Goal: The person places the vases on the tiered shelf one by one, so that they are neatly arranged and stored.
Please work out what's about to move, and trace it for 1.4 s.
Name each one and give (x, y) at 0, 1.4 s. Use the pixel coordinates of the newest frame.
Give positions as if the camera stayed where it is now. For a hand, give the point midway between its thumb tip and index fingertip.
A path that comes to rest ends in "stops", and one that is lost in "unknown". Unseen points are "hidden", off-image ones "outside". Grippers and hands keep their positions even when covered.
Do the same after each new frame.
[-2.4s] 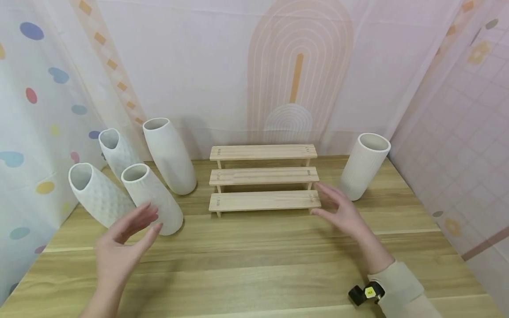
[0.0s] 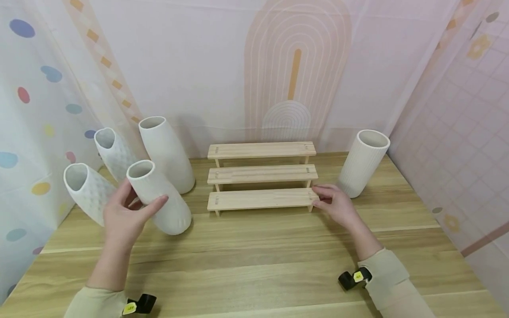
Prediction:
white wavy-textured vase: (161, 199) (277, 183)
left hand: (147, 185) (267, 166)

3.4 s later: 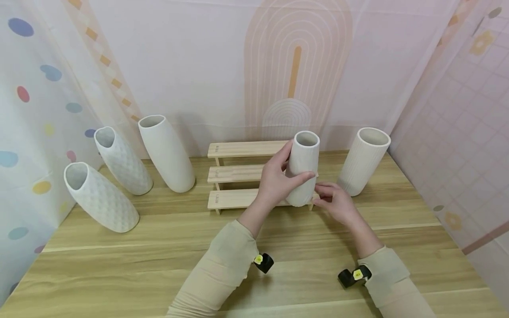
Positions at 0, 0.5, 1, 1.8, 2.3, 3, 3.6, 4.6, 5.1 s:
white dimpled vase with heart-shaped mouth: (102, 200) (102, 200) (102, 200) (102, 200) (102, 200) (102, 200) (102, 200) (102, 199) (113, 192)
left hand: (295, 158) (291, 165) (269, 180) (213, 196) (158, 197) (74, 201) (59, 200) (85, 191) (96, 185)

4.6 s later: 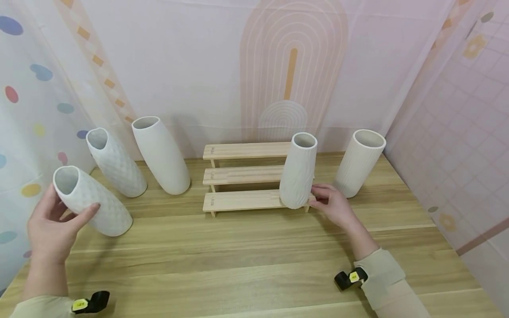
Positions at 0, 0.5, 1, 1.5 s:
white dimpled vase with heart-shaped mouth: (93, 202) (105, 195) (151, 188) (191, 186)
left hand: (76, 194) (87, 187) (133, 178) (175, 175)

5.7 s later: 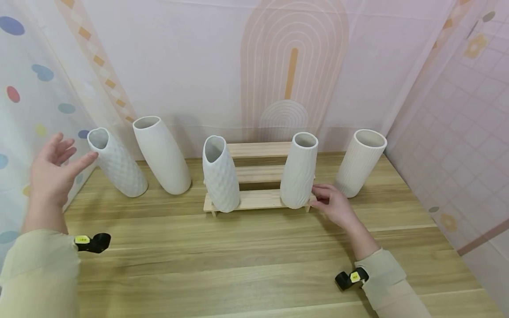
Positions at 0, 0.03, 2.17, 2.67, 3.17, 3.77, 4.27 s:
white dimpled vase with heart-shaped mouth: (118, 164) (118, 164) (126, 181) (151, 193) (183, 204) (226, 206) hidden
left hand: (71, 145) (72, 145) (104, 162) (129, 172) (161, 180) (208, 182) unknown

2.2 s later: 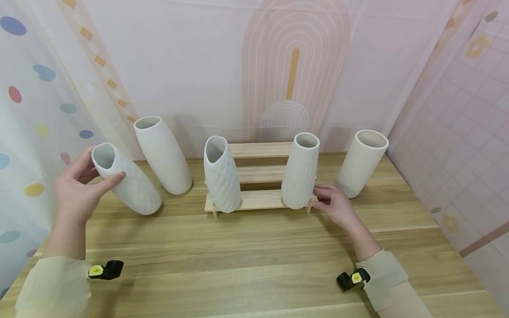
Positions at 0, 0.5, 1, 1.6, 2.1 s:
white dimpled vase with heart-shaped mouth: (128, 181) (153, 193) (185, 205) (229, 206) hidden
left hand: (105, 162) (130, 172) (163, 180) (209, 183) unknown

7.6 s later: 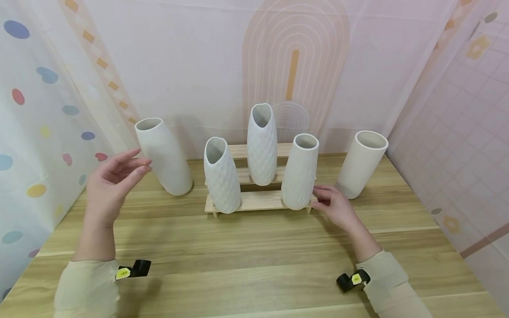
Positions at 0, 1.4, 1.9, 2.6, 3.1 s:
tall smooth white vase: (165, 158) (165, 158) (164, 158) (152, 134) (180, 109)
left hand: (133, 161) (150, 141) (149, 141) (138, 118) (164, 93)

